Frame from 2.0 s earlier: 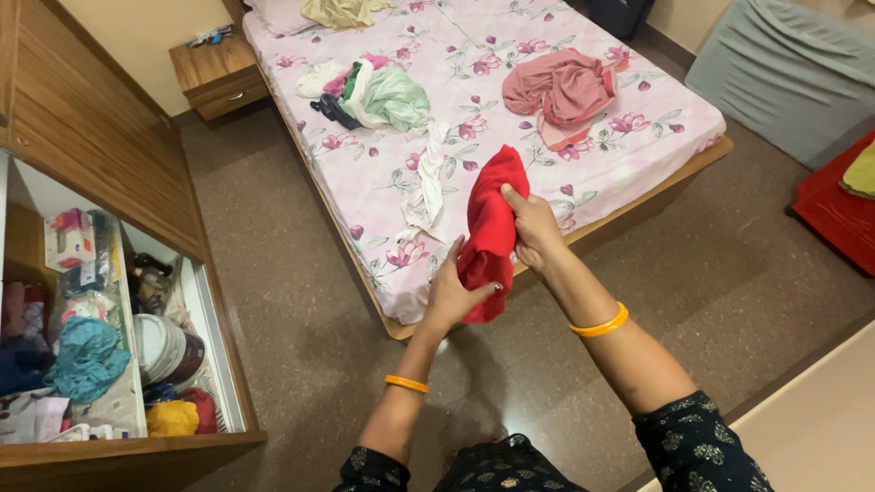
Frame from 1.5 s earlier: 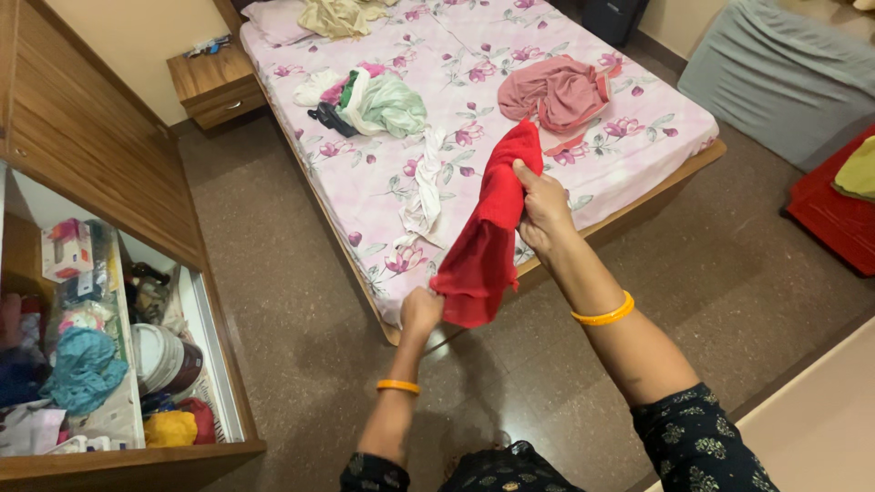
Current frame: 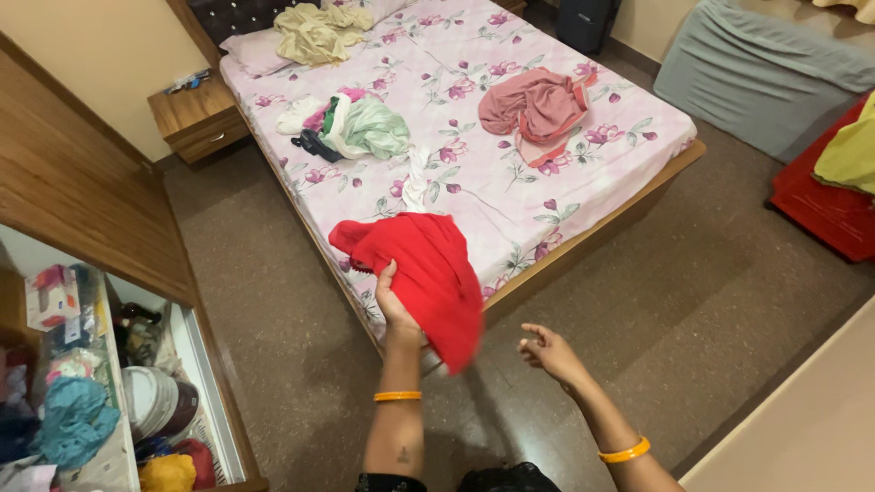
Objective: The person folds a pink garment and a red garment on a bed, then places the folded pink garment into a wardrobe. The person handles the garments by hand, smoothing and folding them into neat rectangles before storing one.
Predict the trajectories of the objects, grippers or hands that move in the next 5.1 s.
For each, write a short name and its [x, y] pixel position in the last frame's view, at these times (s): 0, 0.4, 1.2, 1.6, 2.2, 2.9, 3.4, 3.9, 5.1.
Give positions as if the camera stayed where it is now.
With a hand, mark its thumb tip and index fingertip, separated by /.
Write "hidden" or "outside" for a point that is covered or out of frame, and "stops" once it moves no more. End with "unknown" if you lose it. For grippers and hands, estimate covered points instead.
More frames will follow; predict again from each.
red garment: [424, 276] [444, 293] [455, 305] [460, 306] [469, 320] [480, 326] [475, 303] [476, 297] [484, 317]
left hand: [391, 263]/[403, 245] [404, 283]/[428, 264] [419, 293]/[440, 279] [416, 294]/[441, 278] [436, 297]/[455, 289] [457, 294]/[456, 289] [454, 282]/[445, 260] [451, 292]/[444, 258] [440, 281]/[436, 276]
right hand: [524, 338]/[519, 327] [492, 292]/[493, 272] [504, 279]/[504, 278] [521, 274]/[504, 282] [507, 284]/[492, 285] [512, 285]/[504, 275] [500, 292]/[500, 263] [500, 295]/[502, 252] [489, 283]/[490, 281]

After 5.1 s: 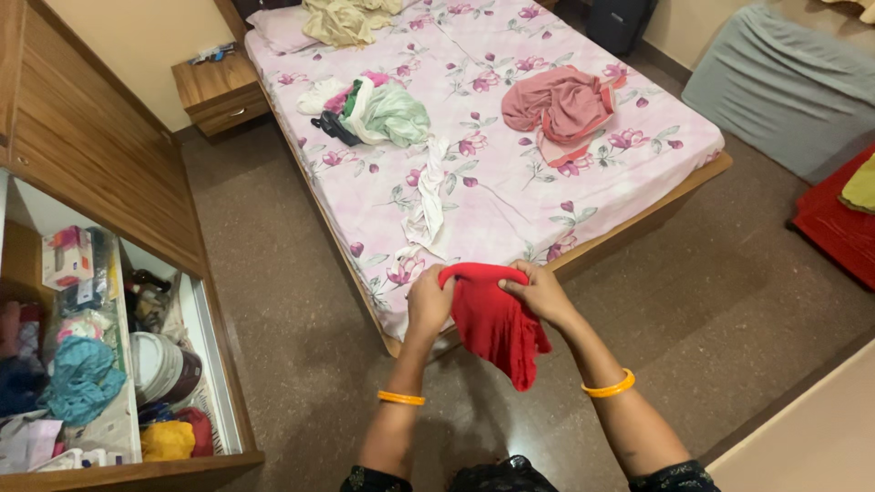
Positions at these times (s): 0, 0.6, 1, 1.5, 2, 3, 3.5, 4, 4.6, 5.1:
red garment: [494, 317] [490, 278] [460, 288] [450, 306] [465, 309] [456, 317] [455, 312] [477, 319] [505, 325] [521, 311]
left hand: [452, 277]/[448, 272] [445, 282]/[468, 287] [449, 314]/[456, 284] [411, 303]/[444, 286] [418, 305]/[455, 290] [420, 304]/[459, 291] [417, 301]/[458, 288] [434, 297]/[475, 284] [488, 284]/[508, 281] [513, 270]/[520, 267]
right hand: [501, 283]/[503, 281] [496, 275]/[496, 264] [438, 365]/[434, 343] [520, 269]/[524, 254] [531, 254]/[525, 252] [493, 267]/[494, 246] [520, 281]/[536, 256] [502, 298]/[521, 270] [532, 296]/[507, 296] [558, 289]/[518, 285]

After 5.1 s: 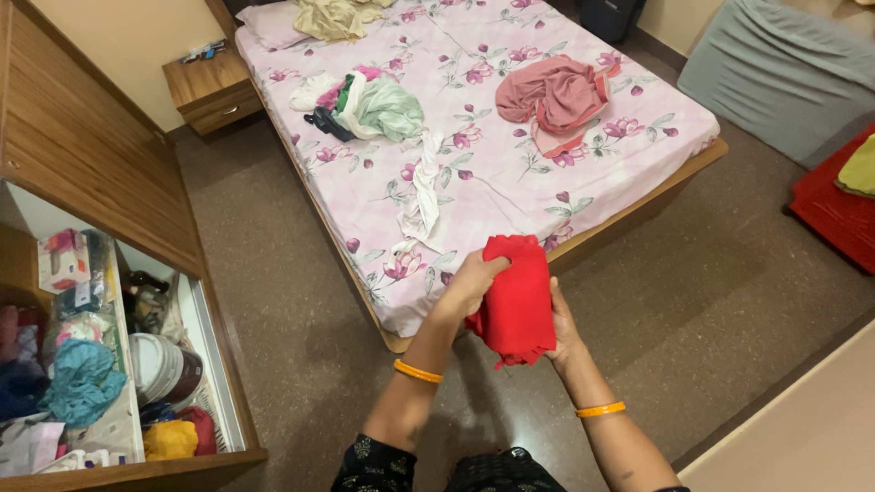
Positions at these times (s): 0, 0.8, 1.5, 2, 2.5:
red garment: [517, 301] [516, 263] [488, 300] stops
left hand: [508, 261]/[515, 257] [478, 270]/[480, 259] [432, 285]/[468, 263] [445, 285]/[484, 268] [447, 296]/[474, 274]
right hand: [554, 278]/[513, 275] [506, 286]/[521, 256] [512, 259]/[511, 239] [520, 266]/[531, 234] [457, 335]/[452, 286]

